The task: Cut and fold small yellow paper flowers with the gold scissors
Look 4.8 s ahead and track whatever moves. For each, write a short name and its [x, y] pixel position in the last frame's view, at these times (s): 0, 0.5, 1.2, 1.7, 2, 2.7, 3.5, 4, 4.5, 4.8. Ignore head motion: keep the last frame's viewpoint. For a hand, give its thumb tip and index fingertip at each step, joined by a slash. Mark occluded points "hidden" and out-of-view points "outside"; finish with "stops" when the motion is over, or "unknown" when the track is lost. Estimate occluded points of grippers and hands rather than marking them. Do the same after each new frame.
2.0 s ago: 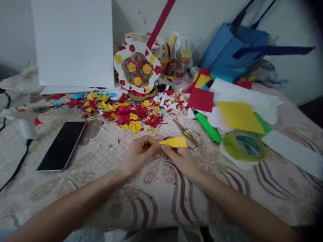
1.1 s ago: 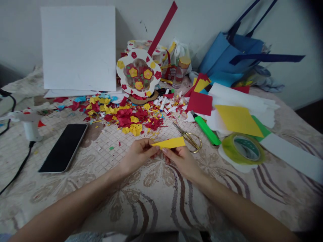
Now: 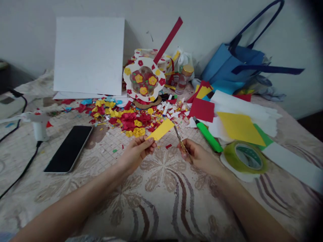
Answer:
gold scissors: [182, 145] [174, 161] [171, 162] [170, 161] [170, 160] [171, 159] [192, 145] stops
yellow paper strip: [162, 130] [160, 127] [170, 137] [171, 137] [171, 137] [168, 137] [164, 141] stops
small folded yellow paper piece: hidden hidden hidden hidden hidden hidden [168, 166] [169, 158] [167, 159] [164, 159]
left hand: [154, 139]/[152, 143] [152, 137]/[153, 138] [159, 145]/[155, 148] [160, 145]/[155, 148] [159, 144]/[154, 148] [159, 145]/[155, 147] [170, 168]/[168, 170] [169, 159]/[167, 159] [168, 160]/[165, 161] [167, 158]/[161, 158]
right hand: [179, 154]/[180, 151] [172, 172]/[175, 166] [167, 174]/[173, 173] [167, 174]/[172, 173] [168, 172]/[171, 172] [170, 165]/[173, 171] [169, 163]/[168, 166] [172, 156]/[173, 160] [168, 159]/[169, 163] [178, 153]/[180, 152]

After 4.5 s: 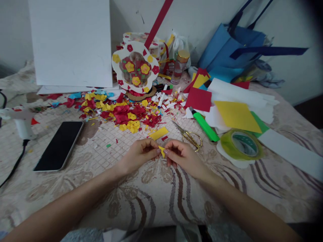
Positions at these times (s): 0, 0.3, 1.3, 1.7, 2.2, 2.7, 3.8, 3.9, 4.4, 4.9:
gold scissors: [188, 135] [188, 135] [168, 152] [164, 151] [163, 153] [163, 154] [178, 142] [188, 130] stops
small folded yellow paper piece: [162, 151] [159, 151] [154, 141] [151, 140] [152, 142] [152, 143] [153, 142] [154, 144] [160, 147] [162, 153]
left hand: [163, 151]/[160, 153] [162, 150]/[156, 150] [156, 142]/[152, 140] [153, 137]/[150, 141] [153, 138]/[149, 142] [154, 138]/[150, 142] [154, 139]/[150, 142] [155, 140]/[152, 144] [162, 148]/[158, 147] [164, 150]/[160, 154]
right hand: [163, 151]/[164, 154] [174, 144]/[176, 143] [166, 167]/[166, 160] [164, 160]/[169, 166] [165, 161]/[167, 168] [164, 161]/[167, 168] [174, 146]/[179, 151] [186, 135]/[191, 138] [167, 148]/[165, 147] [166, 154]/[169, 159]

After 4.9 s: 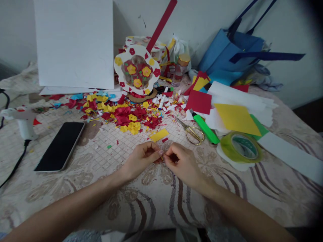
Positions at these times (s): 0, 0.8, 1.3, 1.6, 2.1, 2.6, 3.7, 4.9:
left hand: [165, 152]/[161, 156] [162, 153]/[161, 153] [160, 157]/[161, 151] [163, 155]/[160, 151] [163, 153]/[160, 152] [163, 152]/[160, 150] [163, 153]/[158, 148] [166, 156]/[161, 149]
right hand: [166, 155]/[169, 160] [165, 150]/[166, 155] [171, 152]/[165, 150] [166, 153]/[166, 151] [165, 153]/[166, 151] [166, 152]/[166, 152] [164, 153]/[166, 150] [165, 152]/[167, 156]

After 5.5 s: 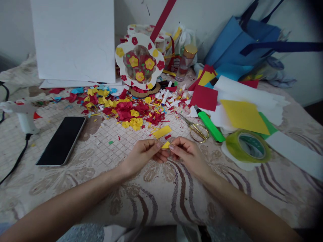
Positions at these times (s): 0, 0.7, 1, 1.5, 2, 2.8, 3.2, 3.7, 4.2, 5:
gold scissors: [194, 128] [194, 128] [194, 128] [193, 126] [196, 122] [175, 145] [170, 153] stops
small folded yellow paper piece: [166, 145] [166, 147] [163, 147] [163, 145] [163, 144] [158, 141] [154, 134] stops
left hand: [166, 145]/[166, 153] [167, 150]/[163, 153] [167, 150]/[163, 156] [165, 145]/[159, 149] [164, 143]/[159, 148] [164, 144]/[158, 147] [158, 136]/[152, 139] stops
right hand: [169, 146]/[171, 151] [166, 150]/[169, 155] [166, 149]/[168, 154] [195, 131]/[199, 128] [196, 127]/[195, 125] [173, 148]/[169, 154] [167, 160]/[173, 166] [167, 161]/[174, 167] [168, 160]/[175, 167] [164, 161]/[175, 168]

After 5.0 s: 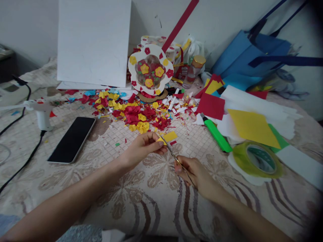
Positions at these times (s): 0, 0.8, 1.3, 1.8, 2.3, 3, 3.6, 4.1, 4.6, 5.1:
gold scissors: [177, 159] [184, 151] [201, 136] [204, 137] stops
small folded yellow paper piece: [161, 141] [171, 160] [169, 152] [171, 155] [171, 157] [171, 159] [173, 158] [170, 156] stops
left hand: [166, 143]/[160, 145] [174, 164]/[171, 163] [171, 152]/[166, 153] [174, 158]/[170, 160] [173, 158]/[171, 160] [172, 158]/[170, 163] [173, 156]/[171, 162] [172, 159]/[170, 162] [172, 157]/[170, 160] [172, 159]/[169, 162]
right hand: [170, 167]/[181, 175] [173, 157]/[175, 160] [201, 138]/[205, 137] [174, 157]/[174, 157] [175, 159]/[170, 160] [173, 158]/[175, 161] [173, 154]/[175, 161] [176, 160]/[173, 152] [177, 159]/[174, 159] [174, 156]/[174, 157]

